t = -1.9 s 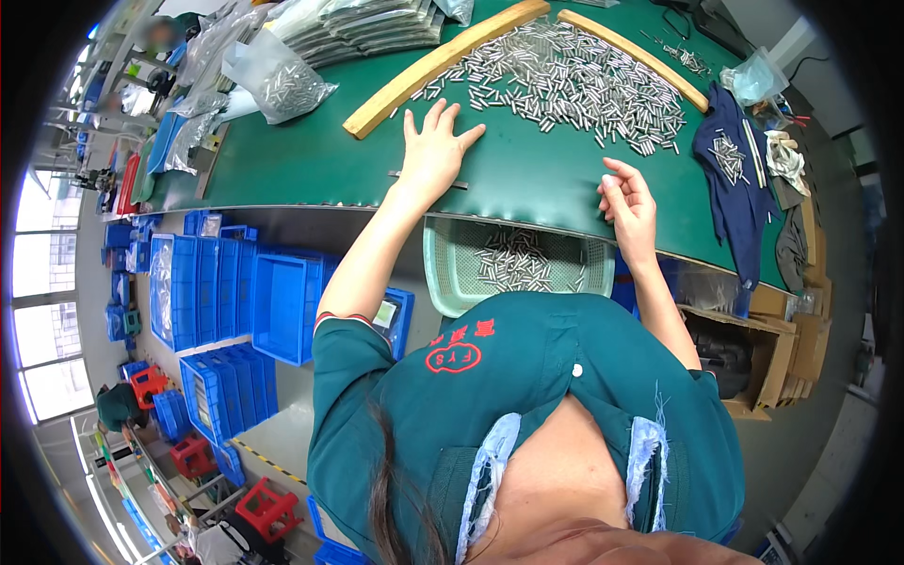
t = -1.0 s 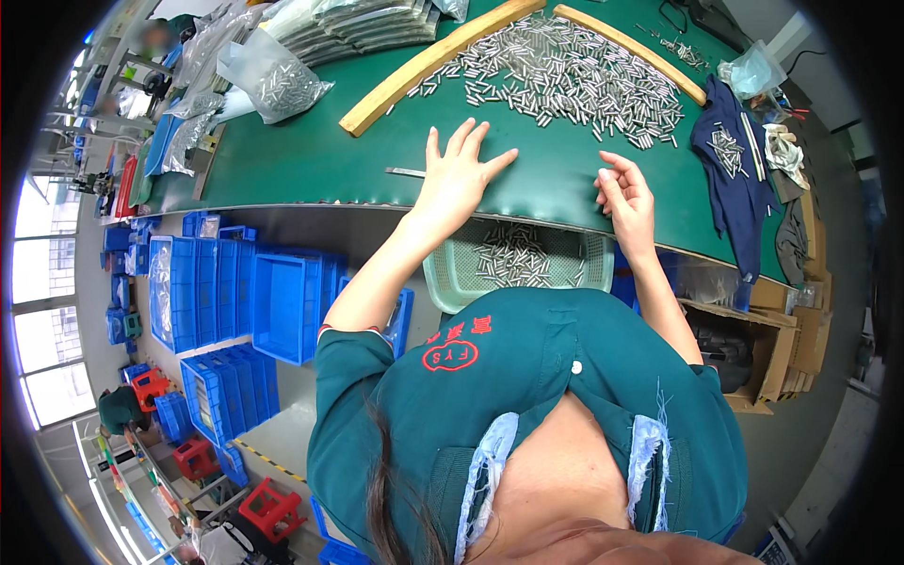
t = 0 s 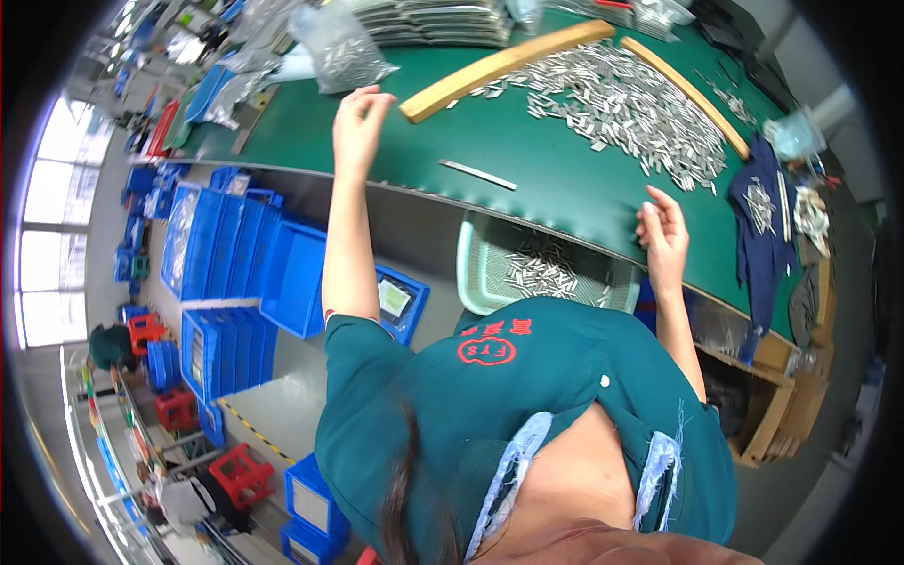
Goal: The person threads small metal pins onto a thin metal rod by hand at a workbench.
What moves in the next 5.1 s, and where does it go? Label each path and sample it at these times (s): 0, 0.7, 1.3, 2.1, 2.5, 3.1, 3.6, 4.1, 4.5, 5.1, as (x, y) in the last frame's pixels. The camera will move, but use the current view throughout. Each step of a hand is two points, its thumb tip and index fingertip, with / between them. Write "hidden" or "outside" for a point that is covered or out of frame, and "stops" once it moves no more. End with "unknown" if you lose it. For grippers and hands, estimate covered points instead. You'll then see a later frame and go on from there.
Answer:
bunch of small metal pins: hidden hidden hidden hidden hidden (589, 170) (587, 180) (585, 184) (582, 188) (598, 194)
left hand: (391, 101)/(391, 98) (301, 107)/(303, 105) (412, 188)/(426, 186) (542, 241)/(552, 232) (589, 148)/(594, 139) (579, 174)/(584, 156) (577, 189)/(580, 170) (567, 187)/(576, 172) (563, 186)/(567, 170) (572, 196)/(573, 185)
right hand: (645, 206)/(646, 187) (650, 202)/(649, 184) (557, 303)/(554, 295) (583, 274)/(574, 267) (607, 159)/(609, 148) (599, 184)/(612, 185) (587, 190)/(596, 175) (585, 193)/(589, 177) (587, 200)/(597, 180) (606, 212)/(617, 193)

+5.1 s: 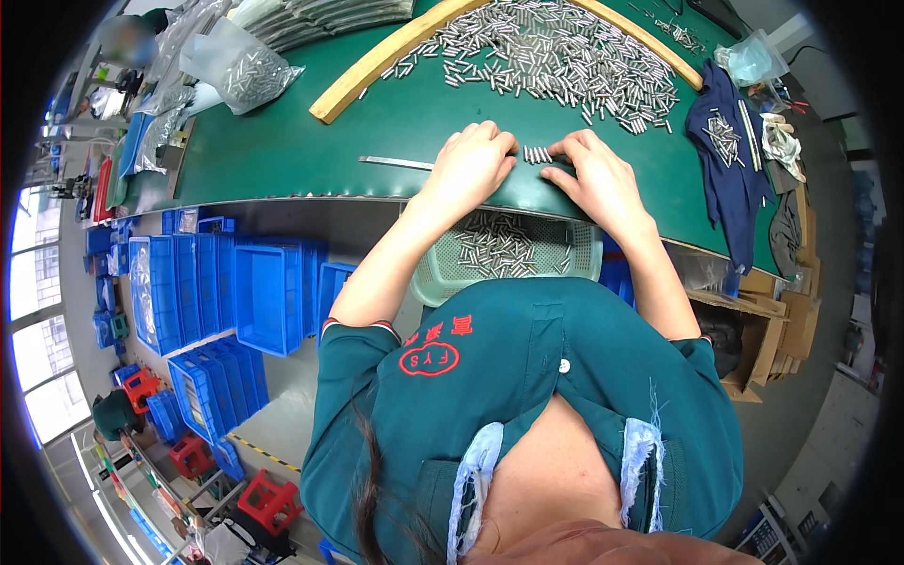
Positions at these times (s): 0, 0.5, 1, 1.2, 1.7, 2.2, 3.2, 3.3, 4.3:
bunch of small metal pins: (537, 155) (526, 153) (472, 166) (461, 169) (461, 169) (461, 169) hidden hidden hidden
left hand: (510, 162)/(509, 150) (447, 161)/(450, 147) (431, 168)/(434, 156) (425, 145)/(427, 130) (463, 93)/(463, 79) (527, 120)/(527, 93) (528, 146)/(528, 135) (527, 146)/(527, 136) (506, 148)/(507, 132)
right hand: (549, 172)/(559, 149) (516, 163)/(520, 146) (468, 175)/(471, 154) (508, 152)/(509, 132) (539, 157)/(541, 143) (554, 138)/(563, 115) (552, 157)/(557, 143) (552, 158)/(557, 144) (537, 159)/(543, 142)

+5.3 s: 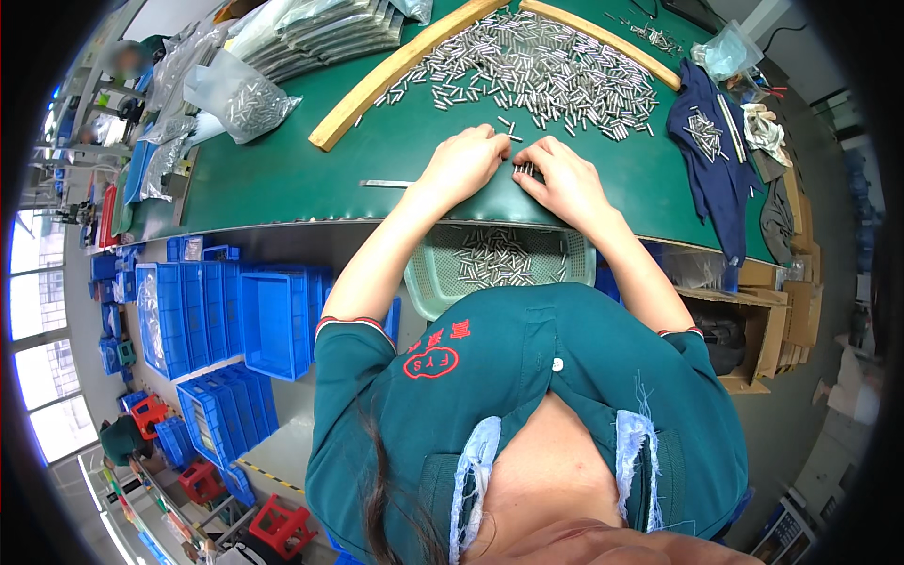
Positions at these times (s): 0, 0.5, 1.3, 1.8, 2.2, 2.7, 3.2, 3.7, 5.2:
bunch of small metal pins: (524, 169) (526, 182) (527, 186) (485, 188) stops
bunch of small metal pins: hidden hidden hidden hidden hidden hidden (529, 149) (519, 148) (522, 168)
left hand: (498, 158)/(499, 153) (503, 185)/(502, 178) (503, 191)/(505, 184) (464, 197)/(464, 177) (478, 203)/(478, 183) (509, 138)/(505, 114) (521, 156)/(520, 144) (491, 152)/(490, 145) (499, 168)/(496, 161)
right hand: (518, 178)/(523, 159) (520, 195)/(526, 171) (526, 199)/(530, 176) (485, 198)/(487, 175) (497, 200)/(499, 179) (528, 149)/(535, 142) (537, 153)/(543, 141) (519, 159)/(523, 143) (521, 182)/(532, 155)

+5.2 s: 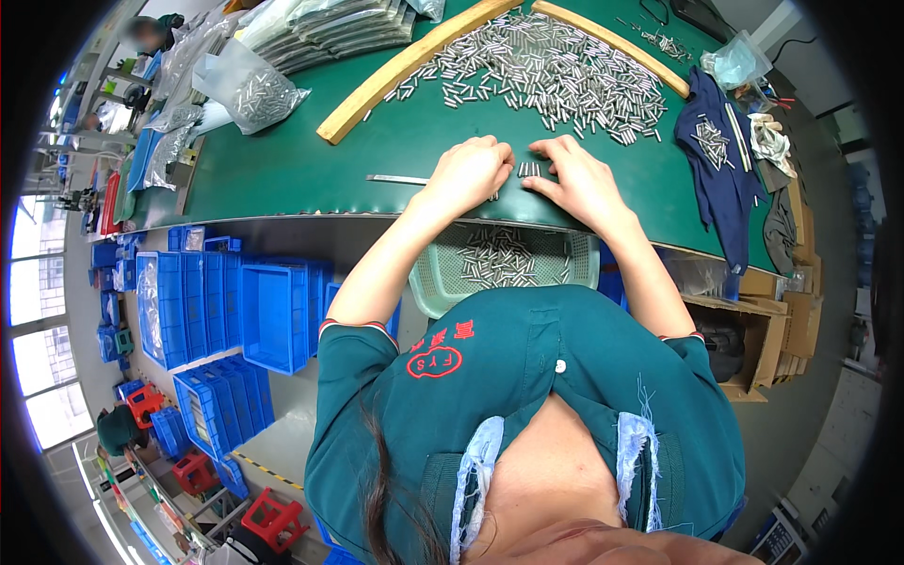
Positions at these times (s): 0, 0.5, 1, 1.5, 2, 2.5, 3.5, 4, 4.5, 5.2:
bunch of small metal pins: (528, 169) (540, 169) (516, 191) (510, 198) stops
bunch of small metal pins: hidden hidden hidden hidden hidden hidden (551, 152) (552, 153) (545, 155) (532, 158)
left hand: (505, 168)/(502, 161) (511, 176)/(514, 170) (486, 192)/(489, 178) (508, 211)/(510, 190) (513, 211)/(519, 195) (556, 139)/(558, 117) (533, 159)/(536, 139) (537, 161)/(538, 140) (517, 155)/(521, 147) (506, 157)/(520, 131)
right hand: (527, 182)/(539, 156) (550, 191)/(560, 168) (510, 207)/(513, 185) (527, 204)/(518, 167) (573, 162)/(573, 135) (574, 149)/(578, 135) (553, 166)/(560, 148) (553, 161)/(567, 149) (536, 163)/(543, 144) (523, 170)/(529, 148)

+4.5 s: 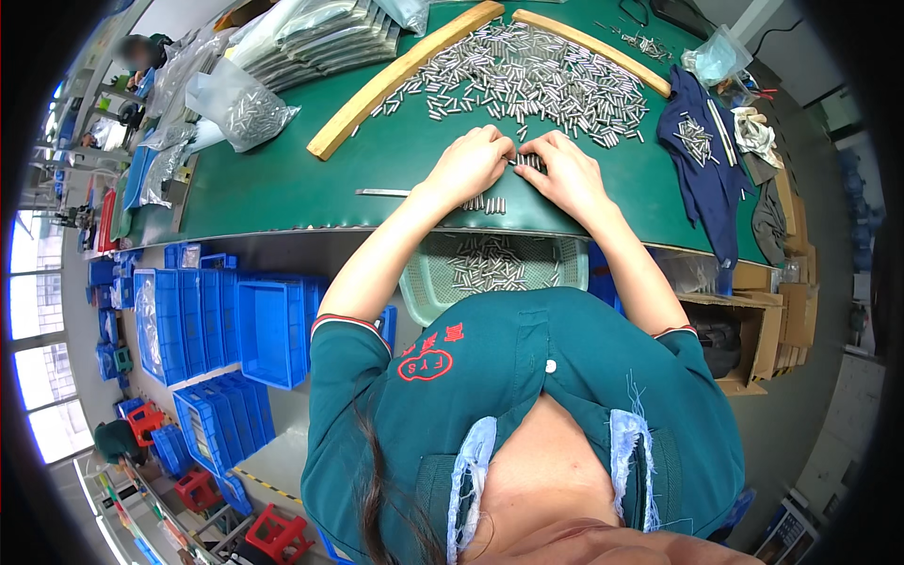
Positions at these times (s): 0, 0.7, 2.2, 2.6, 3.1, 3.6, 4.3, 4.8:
bunch of small metal pins: (530, 162) (516, 166) (537, 170) (539, 173) (527, 178) (542, 178) (518, 205) (512, 207)
left hand: (502, 164)/(506, 156) (492, 166)/(505, 140) (511, 176)/(513, 163) (508, 176)/(514, 167) (504, 176)/(502, 170) (509, 179)/(510, 173) (489, 173)/(493, 165) (521, 143)/(518, 125)
right hand: (521, 170)/(528, 152) (509, 178)/(514, 156) (530, 177)/(537, 161) (533, 178)/(538, 161) (547, 193)/(553, 168) (553, 198)/(564, 178) (519, 218)/(519, 197) (553, 174)/(556, 156)

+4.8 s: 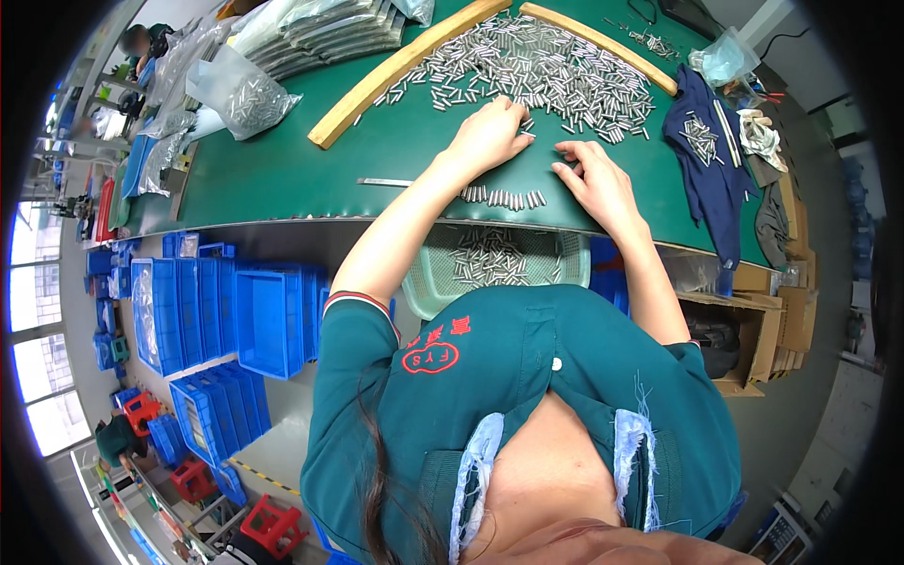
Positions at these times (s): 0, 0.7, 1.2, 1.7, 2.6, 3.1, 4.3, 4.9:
bunch of small metal pins: hidden (549, 169) (541, 165) (555, 181) (552, 183) (551, 194) (541, 209) (541, 209)
left hand: (527, 136)/(523, 118) (521, 161)/(520, 144) (515, 152)/(515, 146) (528, 175)/(530, 167) (529, 185)/(531, 177) (508, 181)/(515, 170) (529, 172)/(532, 149) (536, 142)/(550, 130)
right hand: (558, 167)/(562, 150) (540, 181)/(548, 166) (536, 181)/(551, 151) (568, 208)/(582, 172) (567, 189)/(572, 166) (549, 200)/(549, 184) (589, 188)/(583, 163) (577, 169)/(578, 146)

